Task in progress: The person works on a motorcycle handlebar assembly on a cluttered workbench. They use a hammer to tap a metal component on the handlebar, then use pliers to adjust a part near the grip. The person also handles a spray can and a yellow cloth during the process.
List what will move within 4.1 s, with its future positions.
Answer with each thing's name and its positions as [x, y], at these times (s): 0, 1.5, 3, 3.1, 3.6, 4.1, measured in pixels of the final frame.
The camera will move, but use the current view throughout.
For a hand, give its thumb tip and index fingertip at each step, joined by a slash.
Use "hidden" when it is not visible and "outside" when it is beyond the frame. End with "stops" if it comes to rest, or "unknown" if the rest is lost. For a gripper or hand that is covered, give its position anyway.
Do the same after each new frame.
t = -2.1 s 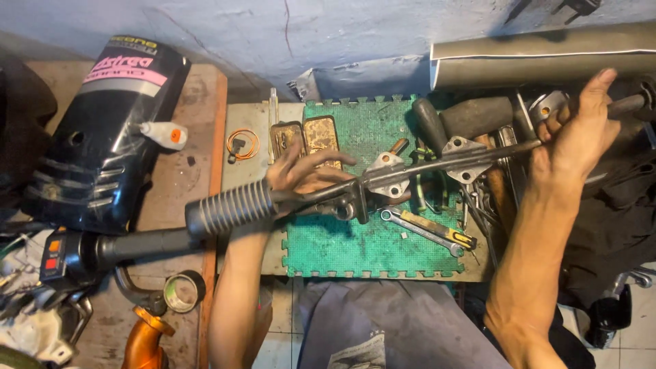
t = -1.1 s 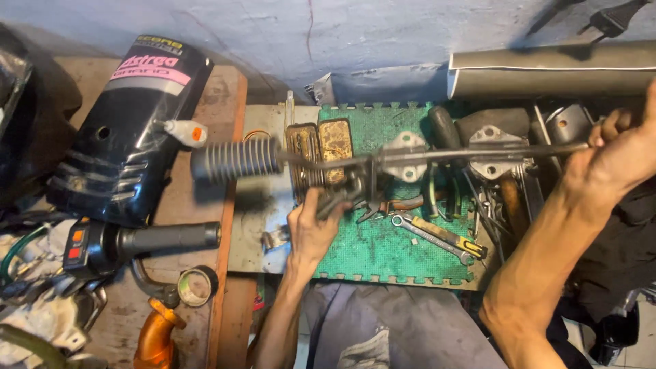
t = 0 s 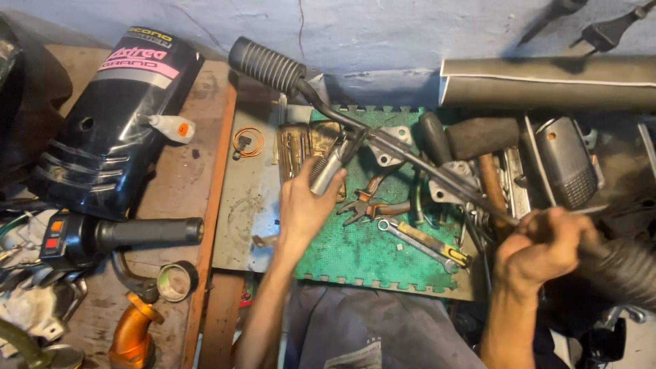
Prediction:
motorcycle footpeg bar with ribbed rubber ends: [418, 164] [406, 163] [399, 161] [402, 166] [401, 157] [397, 155]
wire brush with metal tube handle: hidden hidden hidden hidden [466, 179] [453, 195]
left hand: [338, 174]/[321, 162] [320, 153]/[315, 153] [323, 87]/[311, 73] [311, 77]/[309, 68] [321, 69]/[329, 78] [322, 73]/[325, 65]
right hand: [562, 214]/[562, 228] [404, 209]/[412, 184] [466, 183]/[463, 173] [470, 184]/[465, 172] [465, 204]/[477, 162] [431, 180]/[442, 168]

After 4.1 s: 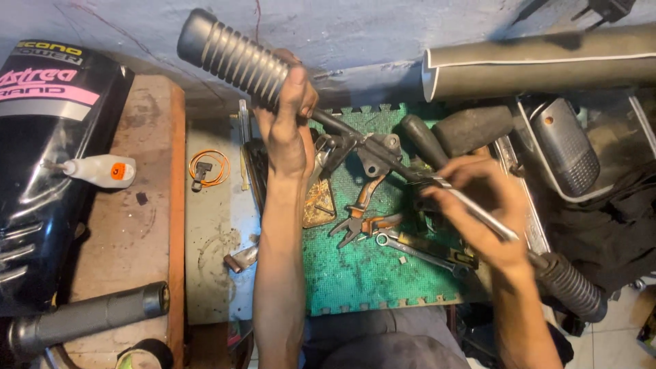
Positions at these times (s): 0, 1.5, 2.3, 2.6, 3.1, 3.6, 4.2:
motorcycle footpeg bar with ribbed rubber ends: [405, 170] [390, 165] [399, 165] [386, 163] [387, 159] [393, 163] [394, 165]
wire brush with metal tube handle: [469, 207] [437, 148] [416, 174] [399, 157] [402, 160] [443, 185] [409, 172]
left hand: [299, 75]/[298, 63] [289, 75]/[293, 76] [321, 96]/[312, 91] [310, 98]/[316, 93] [315, 102]/[319, 99] stops
right hand: [440, 191]/[451, 177] [435, 130]/[403, 126] [406, 177]/[394, 148] [393, 164]/[387, 143] [412, 177]/[392, 147] [429, 184]/[434, 174] [399, 182]/[401, 162]

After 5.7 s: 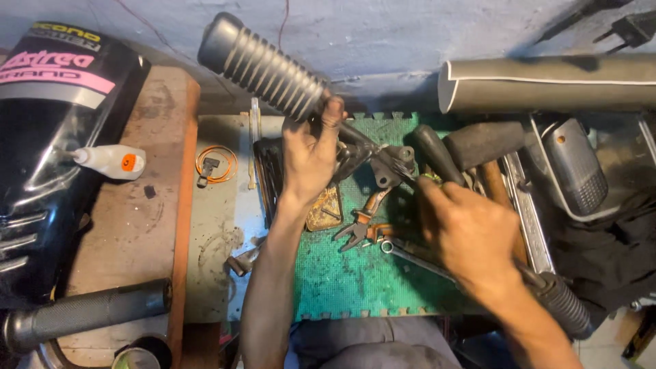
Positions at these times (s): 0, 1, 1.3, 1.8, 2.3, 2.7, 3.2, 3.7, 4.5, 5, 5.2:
motorcycle footpeg bar with ribbed rubber ends: [412, 181] [408, 171] [400, 166] [399, 167] [403, 174] [402, 175] [398, 174] [400, 169] [402, 177] [407, 178] [410, 175]
wire brush with metal tube handle: [436, 198] [409, 195] [419, 184] [414, 179] [426, 182] [423, 186] [413, 188] [412, 162] [426, 174] [432, 185] [415, 178]
right hand: [427, 206]/[425, 177] [403, 204]/[400, 184] [401, 174]/[408, 165] [399, 176]/[406, 170] [414, 177]/[419, 175] [413, 176]/[418, 175] [397, 176]/[403, 173] [399, 161]/[401, 156] [405, 163]/[410, 164] [419, 172]/[420, 169] [407, 168]/[413, 166]

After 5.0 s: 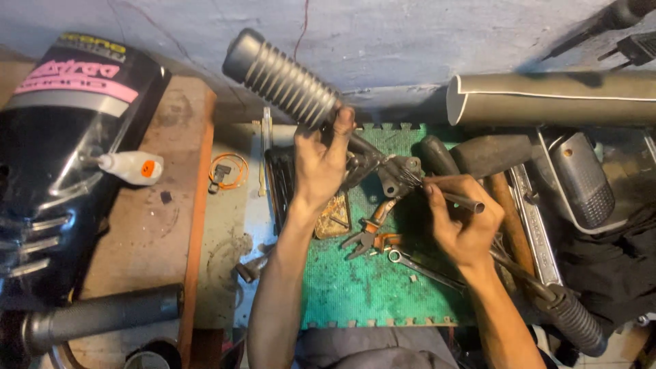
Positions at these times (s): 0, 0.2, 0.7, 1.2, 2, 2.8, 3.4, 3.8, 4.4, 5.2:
motorcycle footpeg bar with ribbed rubber ends: [420, 189] [424, 185] [424, 196] [416, 190] [421, 185] [406, 176] [415, 181] [416, 183] [412, 183] [420, 190]
wire brush with metal tube handle: [445, 195] [429, 188] [431, 198] [430, 207] [434, 198] [421, 188] [437, 187] [453, 199] [444, 201] [475, 215]
right hand: [432, 182]/[434, 179] [421, 178]/[426, 176] [417, 185]/[422, 180] [420, 193]/[426, 190] [422, 184]/[426, 178] [406, 177]/[415, 173] [421, 187]/[428, 183] [431, 196]/[435, 191] [431, 198]/[437, 195] [441, 197]/[447, 190]

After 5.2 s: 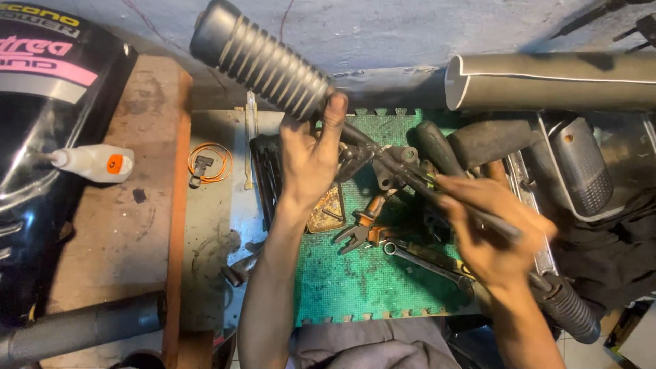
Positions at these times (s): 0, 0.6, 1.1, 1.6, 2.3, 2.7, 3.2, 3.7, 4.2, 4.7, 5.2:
wire brush with metal tube handle: [476, 212] [421, 198] [428, 199] [457, 184] [418, 204] [420, 198] [453, 204] [423, 206] [438, 196] [439, 197] [432, 181]
right hand: [440, 192]/[447, 185] [403, 187]/[409, 181] [418, 191]/[426, 184] [441, 187]/[450, 184] [400, 189]/[408, 183] [417, 199]/[419, 190] [432, 194]/[435, 184] [424, 217]/[412, 199] [422, 201]/[420, 189] [427, 194]/[423, 180] [417, 178]/[425, 173]

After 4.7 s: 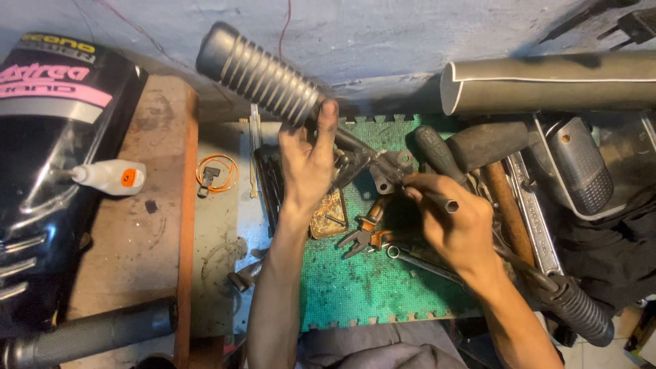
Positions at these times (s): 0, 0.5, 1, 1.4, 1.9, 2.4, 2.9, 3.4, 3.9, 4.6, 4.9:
wire brush with metal tube handle: [430, 195] [422, 179] [419, 187] [423, 192] [442, 194] [443, 191] [438, 197] [433, 191] [425, 182] [409, 198] [420, 190]
right hand: [419, 192]/[414, 179] [408, 177]/[414, 172] [404, 180]/[410, 170] [408, 190]/[411, 175] [423, 185]/[424, 174] [426, 184]/[427, 174] [423, 183]/[423, 176] [418, 184]/[422, 178] [402, 175]/[406, 167] [392, 192]/[394, 181] [401, 188]/[404, 181]

